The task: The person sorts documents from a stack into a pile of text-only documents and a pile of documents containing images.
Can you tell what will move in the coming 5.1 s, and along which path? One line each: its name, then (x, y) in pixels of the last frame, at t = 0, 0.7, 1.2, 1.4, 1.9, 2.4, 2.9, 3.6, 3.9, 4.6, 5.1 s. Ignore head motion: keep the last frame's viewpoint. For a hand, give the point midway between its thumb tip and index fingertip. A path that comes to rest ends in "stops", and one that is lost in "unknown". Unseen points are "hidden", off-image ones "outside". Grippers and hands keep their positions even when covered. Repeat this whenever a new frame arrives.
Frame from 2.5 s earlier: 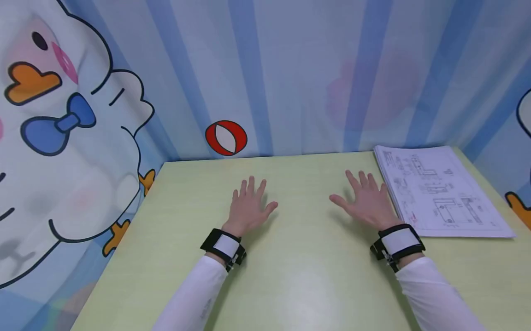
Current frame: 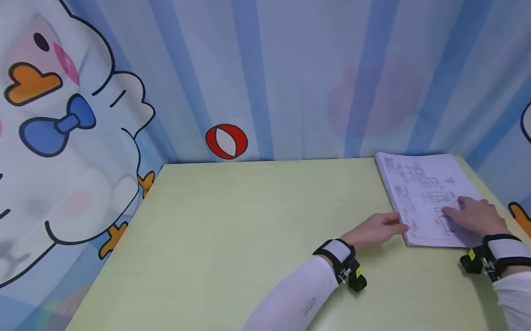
sheet with several technical drawings and a red stamp: (435, 197) (435, 196) (432, 195) (426, 194) (411, 192) (388, 180) (354, 166) (299, 168) (275, 170) (238, 186) (232, 199)
left hand: (395, 214) (393, 211) (391, 210) (391, 210) (380, 209) (352, 200) (317, 190) (268, 190) (246, 192) (209, 204) (200, 211)
right hand: (441, 202) (440, 201) (439, 201) (433, 201) (419, 197) (405, 182) (379, 171) (325, 181) (303, 185) (269, 197) (262, 204)

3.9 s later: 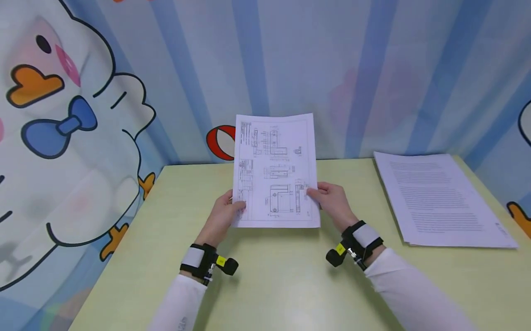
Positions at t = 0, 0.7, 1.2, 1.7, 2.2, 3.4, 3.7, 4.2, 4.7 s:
sheet with several technical drawings and a red stamp: (275, 171) (239, 187) (233, 200) (230, 203) stops
left hand: (246, 193) (210, 205) (201, 212) (197, 214) (203, 201) (280, 184) (296, 189) (335, 199) (376, 209)
right hand: (304, 186) (270, 198) (262, 205) (261, 206) (265, 203) (336, 173) (359, 174) (399, 181) (431, 191)

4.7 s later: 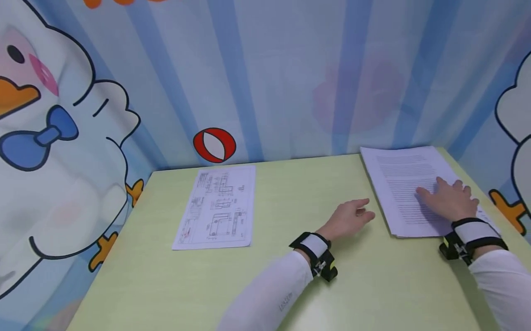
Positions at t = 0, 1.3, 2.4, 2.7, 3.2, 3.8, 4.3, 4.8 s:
text-only sheet with dense paragraphs: (424, 189) (403, 187) (346, 164) (327, 165) (312, 190) (309, 198) stops
left hand: (364, 203) (367, 207) (314, 189) (294, 193) (278, 205) (275, 214) (270, 214) (278, 198)
right hand: (416, 182) (415, 189) (374, 172) (356, 173) (339, 191) (336, 195) (341, 197) (346, 183)

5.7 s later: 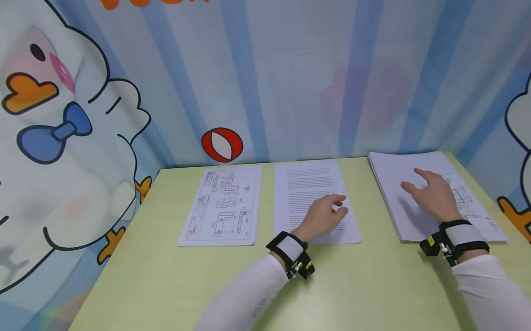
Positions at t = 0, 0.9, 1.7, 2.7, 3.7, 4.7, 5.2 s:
sheet with one small technical drawing: (430, 194) (430, 194) (429, 193) (417, 192) (374, 181) (318, 159) (274, 170)
left hand: (341, 199) (378, 216) (388, 219) (379, 215) (338, 203) (281, 186) (242, 192)
right hand: (398, 175) (433, 193) (431, 194) (424, 195) (389, 187) (343, 170) (304, 181)

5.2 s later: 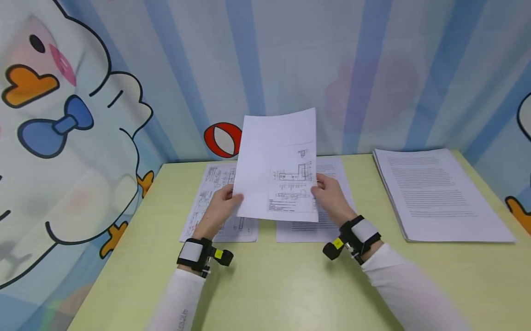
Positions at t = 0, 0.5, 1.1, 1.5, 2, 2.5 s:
sheet with one small technical drawing: (277, 166) (241, 182) (226, 196) (225, 200) stops
left hand: (244, 188) (207, 202) (194, 210) (193, 215) (192, 216) (207, 197)
right hand: (307, 178) (274, 192) (259, 206) (258, 207) (259, 208) (283, 189)

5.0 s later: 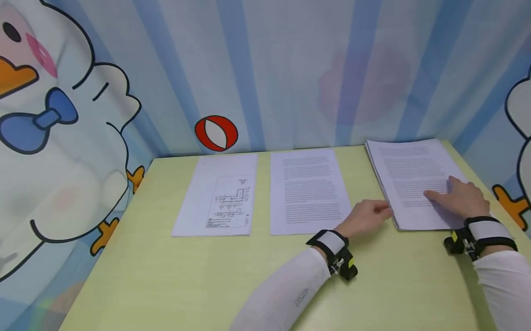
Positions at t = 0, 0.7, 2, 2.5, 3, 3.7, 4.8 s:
text-only sheet with a wide bottom margin: (422, 182) (424, 182) (408, 184) (401, 174) (375, 159) (326, 164) (309, 189)
left hand: (383, 203) (384, 202) (378, 201) (366, 197) (337, 185) (293, 189) (275, 204)
right hand: (426, 184) (425, 186) (417, 186) (414, 175) (398, 166) (351, 174) (335, 191)

